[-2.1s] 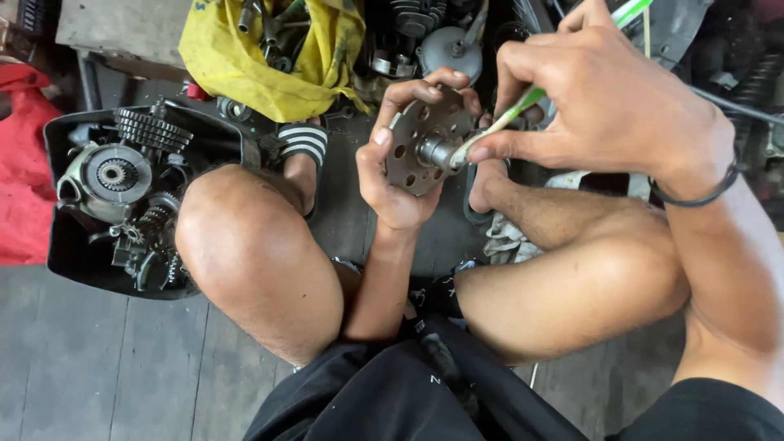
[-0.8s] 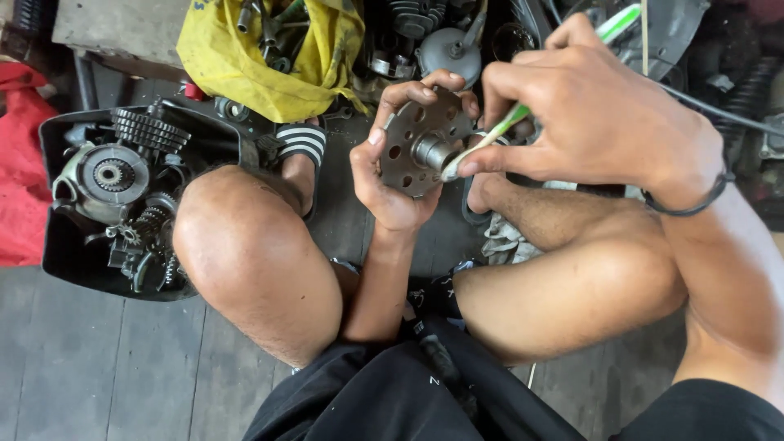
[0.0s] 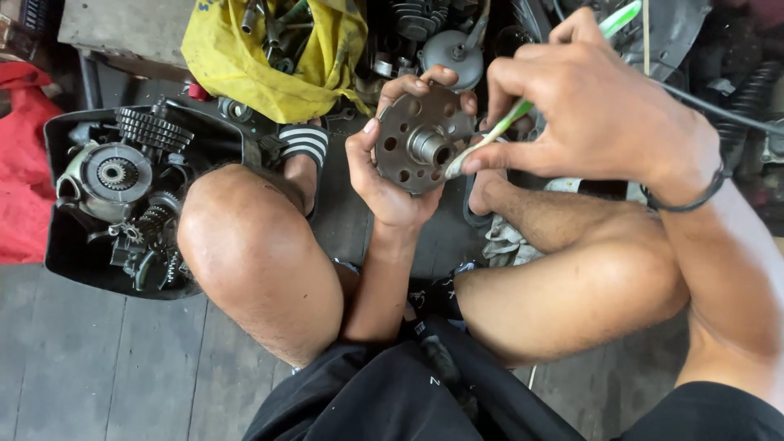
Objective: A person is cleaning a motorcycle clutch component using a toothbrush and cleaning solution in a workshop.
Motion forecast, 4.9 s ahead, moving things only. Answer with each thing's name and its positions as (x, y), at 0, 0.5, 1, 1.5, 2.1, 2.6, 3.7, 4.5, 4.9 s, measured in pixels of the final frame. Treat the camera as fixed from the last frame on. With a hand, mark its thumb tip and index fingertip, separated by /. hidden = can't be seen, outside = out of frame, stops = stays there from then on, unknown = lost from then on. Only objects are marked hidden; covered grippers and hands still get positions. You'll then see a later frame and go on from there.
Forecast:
round perforated metal clutch plate with shaft: (425, 141) (422, 139) (427, 144) (427, 145) (436, 150) (436, 147) (442, 147) (495, 116) (478, 64)
green and white toothbrush: (521, 109) (529, 92) (532, 91) (531, 87) (535, 97) (527, 100) (499, 97) (600, 27) (624, 6)
left hand: (371, 127)/(423, 94) (370, 127)/(423, 93) (374, 131)/(431, 98) (377, 132)/(433, 102) (384, 134)/(442, 105) (384, 118)/(428, 86) (390, 128)/(430, 91) (440, 57)/(517, 32) outside
right hand: (476, 167)/(509, 121) (483, 150)/(518, 113) (480, 153)/(520, 112) (476, 152)/(519, 110) (481, 162)/(524, 118) (473, 156)/(515, 106) (467, 139)/(512, 80) (512, 89)/(577, 41) (536, 50)/(584, 18)

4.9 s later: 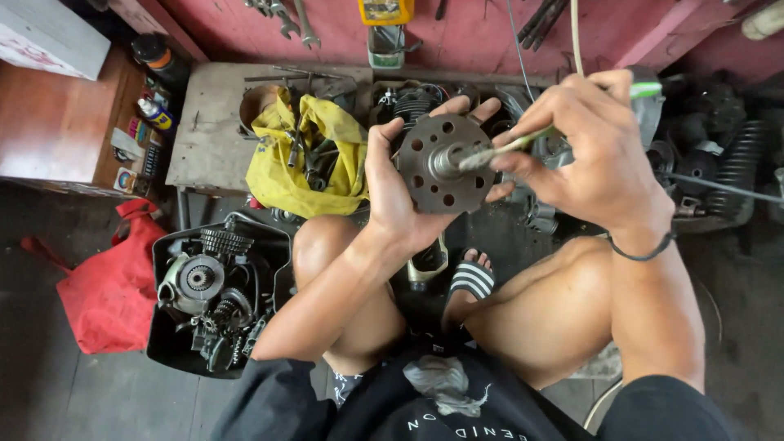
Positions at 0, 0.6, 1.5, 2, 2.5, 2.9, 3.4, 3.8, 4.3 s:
round perforated metal clutch plate with shaft: (446, 164) (441, 150) (435, 130) (434, 120) (431, 119) (422, 119) (423, 116) stops
green and white toothbrush: (541, 132) (514, 143) (516, 132) (537, 124) (540, 119) (502, 149) (507, 140) (519, 125) (513, 137)
left hand: (397, 117)/(462, 94) (396, 116)/(453, 75) (390, 94)/(457, 44) (386, 85)/(457, 29) (378, 87)/(456, 25) (370, 89)/(441, 23) (369, 87)/(441, 16) (365, 83)/(432, 17) (366, 83)/(433, 11)
right hand: (484, 159)/(516, 139) (467, 164)/(506, 150) (463, 161)/(501, 139) (481, 147)/(520, 130) (500, 136)/(536, 128) (458, 176)/(491, 155) (449, 161)/(492, 139) (468, 142)/(507, 128) (461, 157)/(500, 140)

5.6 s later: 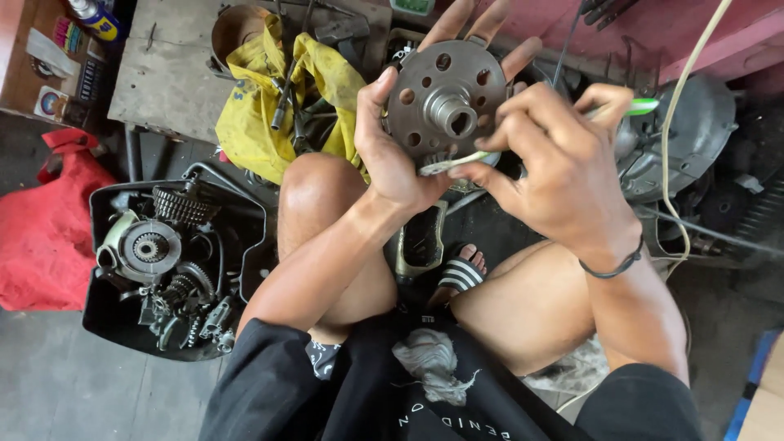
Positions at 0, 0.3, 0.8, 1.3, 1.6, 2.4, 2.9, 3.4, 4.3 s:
round perforated metal clutch plate with shaft: (446, 105) (445, 104) (447, 104) (447, 104) (448, 106) (448, 110) (454, 112) (454, 115) (463, 117)
green and white toothbrush: (505, 148) (507, 145) (523, 139) (555, 119) (538, 136) (561, 120) (574, 114) (597, 105) (571, 130)
left hand: (388, 77)/(460, 1) (390, 78)/(461, 1) (392, 75)/outside (391, 74)/(461, 2) (392, 72)/outside (391, 78)/(470, 4) (397, 78)/(478, 7) (403, 80)/(485, 17) (414, 81)/(494, 22)
right hand: (451, 170)/(491, 149) (452, 164)/(497, 144) (468, 158)/(511, 138) (494, 132)/(546, 121) (491, 143)/(535, 128) (502, 136)/(550, 121) (511, 127)/(565, 116) (531, 112)/(585, 111) (517, 151)/(554, 130)

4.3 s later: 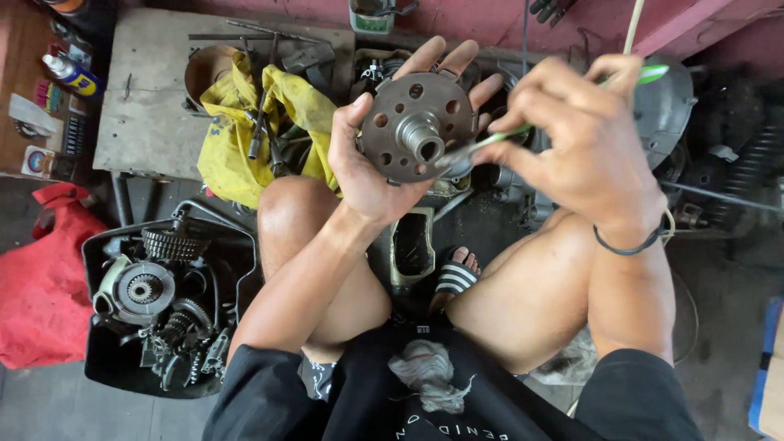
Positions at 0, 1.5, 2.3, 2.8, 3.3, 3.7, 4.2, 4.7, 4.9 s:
round perforated metal clutch plate with shaft: (418, 129) (411, 121) (412, 127) (420, 140) (420, 146) (447, 171) stops
green and white toothbrush: (522, 130) (513, 125) (510, 129) (513, 143) (534, 132) (523, 135) (534, 135) (545, 124) (536, 123)
left hand: (363, 101)/(437, 40) (355, 92)/(425, 28) (358, 99)/(425, 37) (363, 109)/(442, 47) (365, 107)/(451, 61) (409, 124)/(491, 102) (428, 133)/(504, 112) (425, 134)/(502, 107) (418, 130)/(500, 110)
right hand: (476, 155)/(505, 131) (463, 147)/(496, 124) (460, 150)/(496, 128) (466, 162)/(500, 142) (485, 146)/(520, 133) (460, 150)/(508, 137) (478, 148)/(521, 137) (472, 135)/(534, 131) (469, 134)/(521, 133)

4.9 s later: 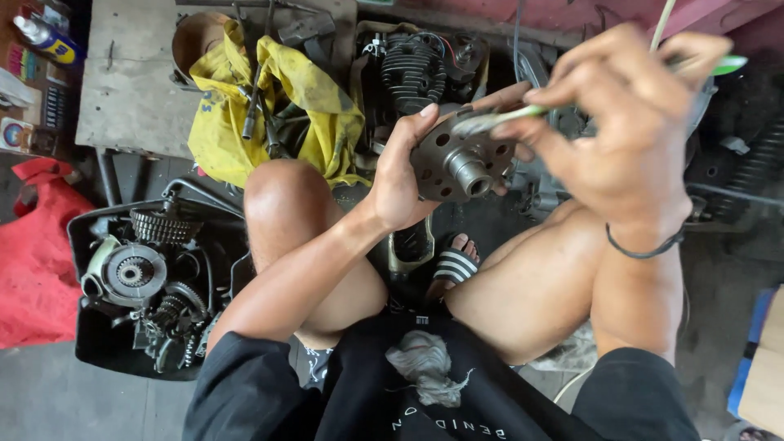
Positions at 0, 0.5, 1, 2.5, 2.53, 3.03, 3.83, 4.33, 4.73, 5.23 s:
round perforated metal clutch plate with shaft: (463, 158) (471, 164) (466, 159) (429, 146) (426, 144) (288, 146) (71, 320) (57, 361) (202, 205) (446, 156)
green and white toothbrush: (561, 104) (544, 120) (521, 134) (520, 91) (492, 107) (325, 72) (33, 14) outside (253, 79) (518, 114)
left hand: (432, 106)/(520, 87) (432, 107)/(518, 106) (431, 104)/(510, 102) (385, 92)/(483, 68) (377, 91)/(475, 72) (179, 121)/(291, 42) (107, 271)/(6, 218) (178, 198)/(33, 228) (176, 150)/(127, 178) (380, 72)/(500, 95)
right hand: (486, 113)/(544, 114) (481, 133)/(527, 122) (466, 148)/(508, 133) (450, 114)/(506, 96) (439, 116)/(494, 98) (285, 110)/(325, 51) (30, 208)/(67, 218) (136, 315)/(43, 267) (159, 118)/(164, 102) (461, 124)/(509, 106)

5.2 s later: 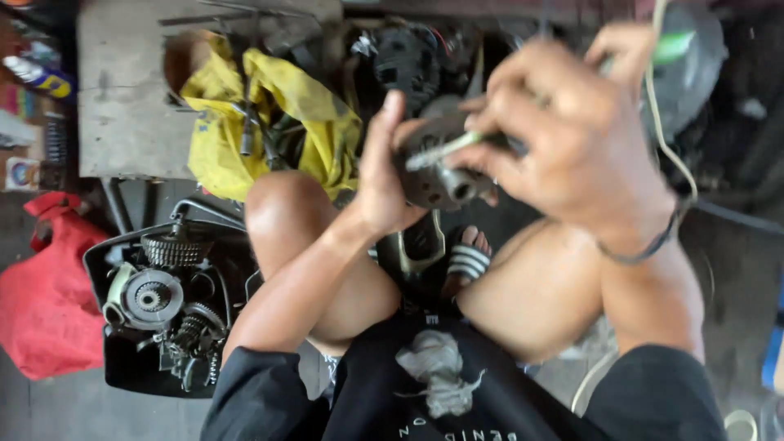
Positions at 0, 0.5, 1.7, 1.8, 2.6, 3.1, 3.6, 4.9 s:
round perforated metal clutch plate with shaft: (443, 165) (469, 182) (458, 198) (453, 198) (456, 197) stops
green and white toothbrush: (502, 126) (533, 152) (531, 149) (512, 159) (517, 165) (534, 148) (552, 144) (547, 147)
left hand: (385, 96)/(488, 114) (435, 112)/(526, 142) (428, 130)/(508, 164) (424, 131)/(501, 165) (428, 132)/(504, 163) (422, 129)/(503, 162) (421, 129)/(512, 153) (410, 121)/(514, 148)
right hand: (455, 137)/(494, 120) (486, 164)/(520, 148) (472, 178)/(499, 162) (470, 180)/(496, 162) (473, 185)/(502, 168) (480, 175)/(513, 161) (487, 173)/(518, 153) (485, 171)/(522, 156)

